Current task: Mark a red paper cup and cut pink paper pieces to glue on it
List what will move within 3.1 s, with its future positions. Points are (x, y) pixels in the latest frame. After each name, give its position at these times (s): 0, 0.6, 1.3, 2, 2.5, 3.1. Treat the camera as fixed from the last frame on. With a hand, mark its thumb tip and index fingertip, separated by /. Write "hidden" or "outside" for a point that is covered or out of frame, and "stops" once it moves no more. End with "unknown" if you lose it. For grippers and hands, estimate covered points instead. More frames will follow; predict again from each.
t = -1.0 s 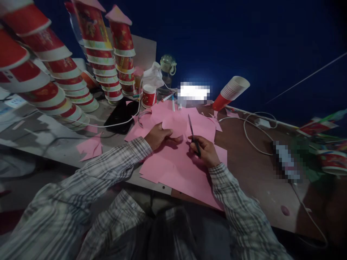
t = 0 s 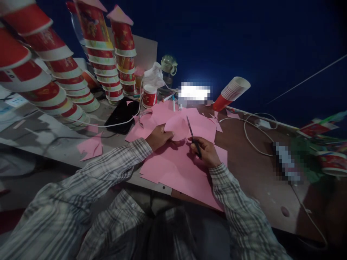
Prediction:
pink paper circle: (176, 127) (177, 127) (175, 127) (175, 125) (180, 132) (183, 141)
black-handled scissors: (194, 139) (193, 140) (195, 139) (194, 139) (203, 134) (198, 136)
left hand: (177, 134)/(175, 132) (177, 134)/(175, 132) (176, 133)/(175, 130) (174, 127)/(173, 128) (176, 124)/(176, 132) (184, 137)/(178, 143)
right hand: (190, 144)/(188, 140) (190, 144)/(188, 140) (192, 143)/(190, 139) (191, 143)/(189, 139) (193, 141)/(197, 131) (188, 144)/(193, 134)

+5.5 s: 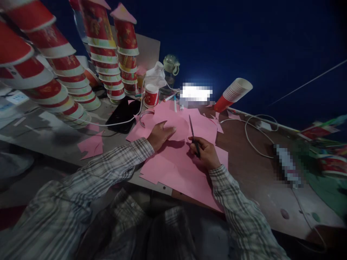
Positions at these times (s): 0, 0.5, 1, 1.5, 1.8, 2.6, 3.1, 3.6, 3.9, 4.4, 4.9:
pink paper circle: (177, 129) (171, 124) (180, 137) (188, 141) (191, 141) (188, 143) (188, 143) (189, 143) (188, 143) (182, 144) (180, 141)
black-handled scissors: (194, 139) (202, 134) (201, 132) (198, 133) stops
left hand: (178, 129)/(173, 121) (171, 121)/(168, 118) (178, 138)/(180, 126) (181, 142)/(187, 135) (179, 135)/(182, 132) (177, 131)/(183, 126) (174, 131)/(174, 128) (174, 131)/(166, 131) (177, 134)/(175, 136) (180, 149)/(182, 145) (179, 153)/(180, 145)
right hand: (189, 144)/(189, 139) (197, 140)/(202, 131) (199, 139)/(206, 131) (198, 140)/(201, 128) (202, 138)/(204, 129) (200, 139)/(199, 133) (199, 139)/(198, 133) (200, 139)/(200, 132) (199, 139)/(199, 132) (194, 129)/(191, 125) (172, 107)/(174, 104)

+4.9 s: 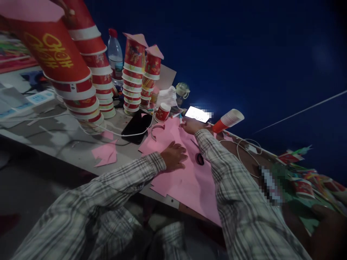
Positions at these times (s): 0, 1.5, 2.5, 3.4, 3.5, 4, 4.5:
white marker pen: (182, 123) (202, 156) (204, 157) (210, 156) (211, 155) (217, 155) (213, 157)
left hand: (185, 167)/(185, 159) (185, 167)/(186, 158) (181, 161)/(184, 149) (184, 153)/(180, 154) (185, 151)/(180, 154) (186, 149)/(180, 154) (189, 152)/(184, 153)
right hand: (179, 124)/(181, 121) (197, 156)/(201, 151) (193, 160)/(194, 152) (198, 157)/(198, 149) (199, 156)/(201, 148) (204, 154)/(205, 148) (200, 157)/(201, 150)

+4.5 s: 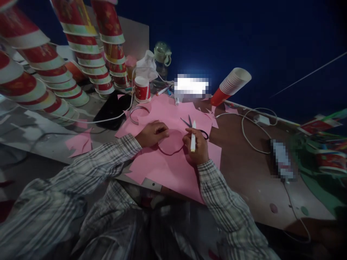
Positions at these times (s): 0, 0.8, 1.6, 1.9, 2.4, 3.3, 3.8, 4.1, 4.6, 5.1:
pink paper circle: (171, 142) (177, 131) (167, 121) (167, 121) (164, 123) (166, 122) (166, 122) (165, 122) (167, 125) (167, 124)
white marker pen: (194, 136) (200, 136) (193, 133) (192, 127) (171, 97) (166, 99) stops
left hand: (170, 133)/(166, 135) (172, 136)/(168, 132) (162, 123)/(159, 122) (161, 123)/(156, 124) (159, 123)/(154, 126) (159, 123)/(161, 125) (159, 123)/(158, 126) (160, 123)/(155, 126) (163, 126)/(157, 126) (163, 125)/(157, 126)
right hand: (184, 137)/(185, 130) (189, 135)/(192, 128) (186, 136)/(187, 126) (185, 131)/(187, 122) (177, 100)/(177, 93) (171, 103)/(172, 99) (176, 104)/(182, 99) (189, 129)/(192, 128) (191, 133)/(195, 130) (198, 136)/(198, 130)

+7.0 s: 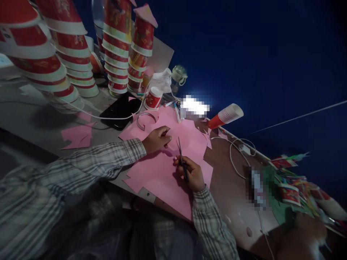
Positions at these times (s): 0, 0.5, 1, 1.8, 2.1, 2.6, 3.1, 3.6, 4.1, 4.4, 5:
pink paper circle: (179, 137) (180, 136) (180, 137) (180, 136) (180, 137) (180, 136) (180, 136) (174, 127) (180, 139) (180, 140) (182, 153)
black-handled scissors: (182, 159) (180, 158) (180, 157) (180, 157) (180, 158) (181, 158) (181, 158) (191, 157) (190, 152) stops
left hand: (172, 138)/(170, 136) (172, 137)/(170, 135) (173, 138)/(170, 136) (172, 137)/(170, 136) (173, 138)/(171, 136) (172, 138)/(172, 136) (173, 137)/(171, 135) (169, 129)/(166, 126) (173, 142)/(173, 138) (173, 141)/(174, 138) (176, 150)/(179, 143)
right hand: (178, 166)/(175, 157) (177, 166)/(175, 156) (177, 165)/(175, 157) (177, 165)/(175, 156) (177, 165)/(174, 156) (177, 165)/(174, 156) (177, 165)/(175, 157) (186, 161)/(189, 150) (187, 158)/(192, 148) (186, 157)/(191, 148) (186, 157)/(186, 157)

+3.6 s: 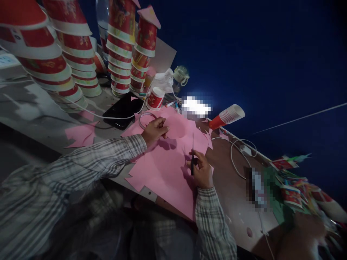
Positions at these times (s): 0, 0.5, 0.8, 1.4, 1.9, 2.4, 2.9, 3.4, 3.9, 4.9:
pink paper circle: (176, 126) (182, 139) (181, 140) (183, 153) (184, 155) (181, 154) (185, 155) (183, 159) (181, 167) (182, 162)
black-handled scissors: (192, 156) (192, 151) stops
left hand: (170, 128)/(168, 126) (175, 141)/(175, 138) (175, 141)/(175, 138) (178, 150)/(180, 143) (181, 156)/(182, 151) (176, 156)/(176, 154) (183, 158)/(175, 157) (177, 156)/(175, 158) (178, 158)/(176, 158) (176, 156)/(174, 157)
right hand: (187, 161)/(190, 150) (188, 158)/(193, 148) (188, 157)/(193, 148) (188, 157)/(187, 157) (187, 157)/(188, 154) (184, 160)/(188, 151) (185, 158)/(193, 147) (185, 160)/(190, 149) (187, 161)/(186, 161) (185, 160)/(184, 161)

